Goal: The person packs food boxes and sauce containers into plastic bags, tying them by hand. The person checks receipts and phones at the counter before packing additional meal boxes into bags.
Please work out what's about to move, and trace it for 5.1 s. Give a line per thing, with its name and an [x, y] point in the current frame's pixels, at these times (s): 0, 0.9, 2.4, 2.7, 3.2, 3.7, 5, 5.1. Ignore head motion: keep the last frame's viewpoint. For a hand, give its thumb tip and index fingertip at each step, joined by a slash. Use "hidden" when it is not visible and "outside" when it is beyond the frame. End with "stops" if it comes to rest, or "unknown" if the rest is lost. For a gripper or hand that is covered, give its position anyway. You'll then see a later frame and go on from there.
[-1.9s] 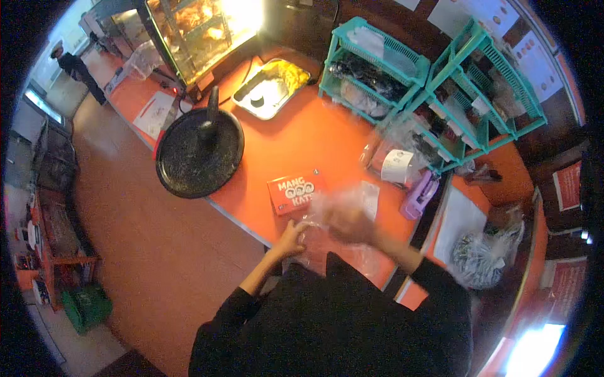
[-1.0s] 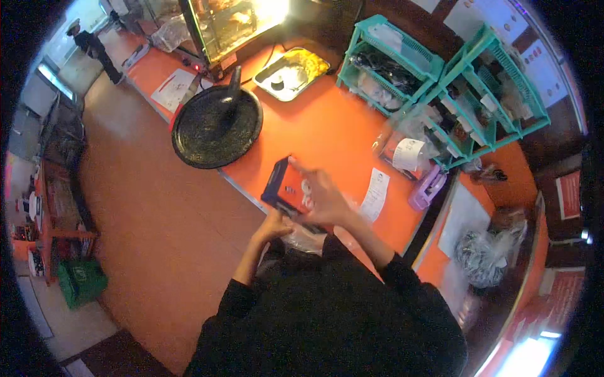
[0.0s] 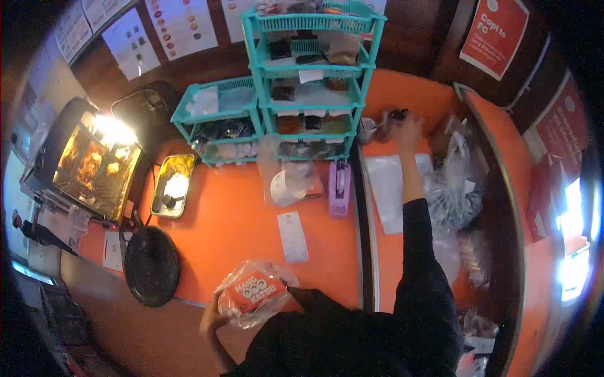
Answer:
red Mang Katsu food box: [253, 290] [249, 290] [234, 327] [244, 295] [244, 309] [239, 283] [260, 295] [256, 286]
clear plastic bag: [255, 292] [250, 293] [233, 309] [238, 290] [228, 303] [212, 278] [241, 288] [242, 281]
left hand: [233, 319]/[222, 292] [231, 316]/[211, 293] [233, 333]/[221, 313] [230, 296]/[224, 281] [237, 281]/[250, 272] [221, 276]/[236, 267] [248, 289]/[244, 282] [249, 285]/[244, 280]
right hand: [395, 125]/[401, 118] [419, 94]/[426, 95] [236, 299]/[236, 283] [238, 287]/[236, 271] [236, 315]/[214, 308] [238, 285]/[239, 269] [296, 251]/[292, 253] [344, 193]/[341, 192]

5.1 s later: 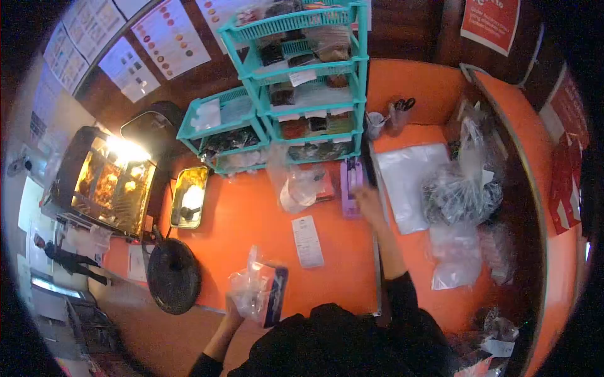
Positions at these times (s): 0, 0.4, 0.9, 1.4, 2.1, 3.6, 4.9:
red Mang Katsu food box: [267, 294] [263, 286] [267, 280] [268, 285] [265, 286] [263, 289] [266, 300]
clear plastic bag: [253, 289] [251, 284] [256, 277] [257, 277] [256, 276] [249, 278] [256, 281]
thin cable tie: hidden hidden hidden hidden [346, 177] [255, 288] hidden
left hand: [260, 293]/[255, 289] [256, 286]/[254, 285] [257, 291]/[258, 286] [258, 286]/[260, 279] [251, 280]/[256, 275] [253, 289]/[247, 285] [257, 285]/[249, 277]
right hand: [354, 194]/[351, 194] [377, 125]/[380, 119] [382, 120]/[385, 107] [380, 121]/[384, 117] [351, 171]/[349, 168] [255, 288]/[256, 285] [262, 291]/[260, 284]

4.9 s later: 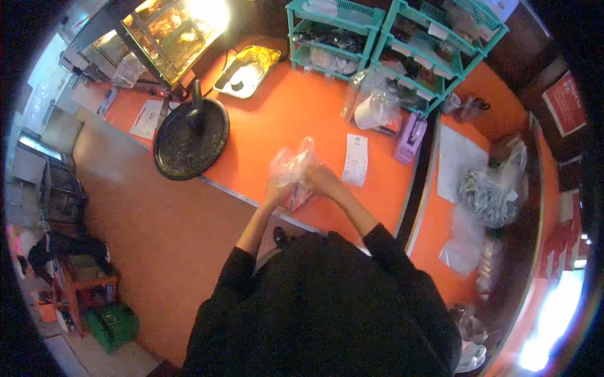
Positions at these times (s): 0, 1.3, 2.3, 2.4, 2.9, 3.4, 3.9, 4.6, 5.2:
red Mang Katsu food box: [298, 193] [298, 142] [298, 142] [298, 142] [298, 142] [302, 152] [298, 145] stops
clear plastic bag: [293, 171] [294, 128] stops
white paper receipt: [355, 159] [355, 159] [355, 159] [355, 159] [322, 159] [272, 153] [280, 158] stops
left hand: [292, 176]/[285, 165] [308, 88]/[299, 86] [354, 147]/[351, 146] [337, 148]/[333, 149] [295, 149]/[296, 152] [261, 143]/[265, 147] [322, 147]/[319, 144] [334, 365]/[350, 362] [323, 349]/[327, 347]
right hand: [303, 181]/[303, 172] [413, 145]/[411, 148] [390, 161]/[392, 166] [373, 154]/[377, 157] [340, 163]/[336, 162] [313, 155]/[327, 157] [344, 259]/[346, 256] outside outside

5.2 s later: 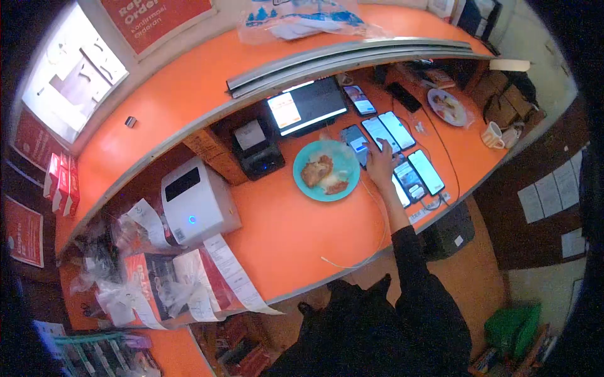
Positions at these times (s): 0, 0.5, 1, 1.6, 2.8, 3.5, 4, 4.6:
white printed order receipt: [249, 135] [249, 135] [246, 140] [240, 144] [305, 224] outside outside hidden
left hand: [266, 331]/[260, 331] [262, 280]/[259, 278] [274, 197]/[268, 182] [285, 173]/[273, 154] [274, 172]/[267, 157] outside outside outside
right hand: [370, 155]/[368, 145] [286, 133]/[288, 122] [244, 147]/[247, 134] [250, 140]/[249, 140] [296, 212]/[294, 207] outside outside unknown

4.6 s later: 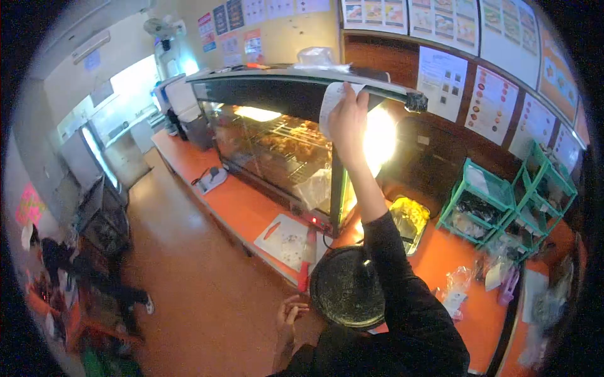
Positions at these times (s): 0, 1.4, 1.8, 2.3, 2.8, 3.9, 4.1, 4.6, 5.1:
large clear bag of white packets: hidden [469, 226] [471, 225] [478, 227] [482, 229] [476, 239] [483, 237] [492, 239] [474, 262]
left hand: [297, 307]/[297, 298] [455, 255]/[456, 254] [461, 228]/[456, 218] [469, 220]/[456, 218] [470, 217]/[457, 219] [464, 233]/[462, 240] [457, 233]/[457, 240] [429, 280]/[428, 279] [415, 307]/[414, 302]
right hand: [345, 104]/[348, 86] [464, 228]/[472, 221] [472, 234]/[472, 233] [471, 235]/[472, 239] [474, 238]/[473, 243] [486, 234]/[487, 229] [488, 231]/[489, 226] [450, 226]/[456, 225] [451, 223]/[451, 220]

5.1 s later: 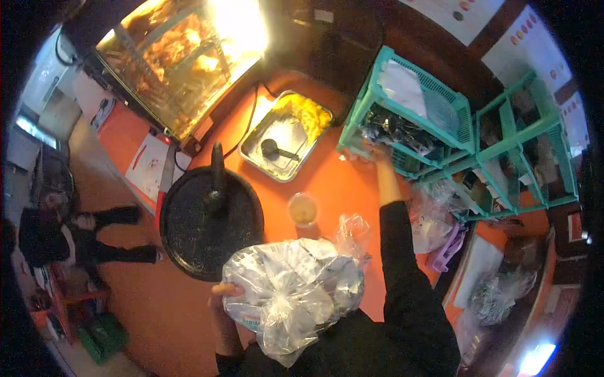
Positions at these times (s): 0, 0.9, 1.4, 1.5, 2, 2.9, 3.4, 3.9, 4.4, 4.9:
large clear bag of white packets: [293, 290] [283, 263] [339, 206] [368, 189] [382, 176] [374, 178] [388, 169] [387, 171] [393, 169] [395, 163]
empty clear plastic bag: [359, 151] [376, 207] stops
left hand: [229, 291]/[238, 278] [238, 278]/[249, 254] [303, 232]/[311, 226] [341, 208]/[347, 201] [376, 196]/[359, 176] [345, 143]/[348, 142] [365, 145]/[372, 146] [369, 141]/[357, 135] [376, 141]/[370, 134] [380, 144]/[380, 141]
right hand: [367, 139]/[371, 134] [383, 162]/[391, 151] [385, 156]/[380, 151] [406, 177]/[400, 170] [398, 172]/[401, 166] [419, 183]/[406, 175] [403, 192]/[412, 187] [394, 189]/[410, 184] [403, 182]/[416, 184] [400, 170]/[415, 178]

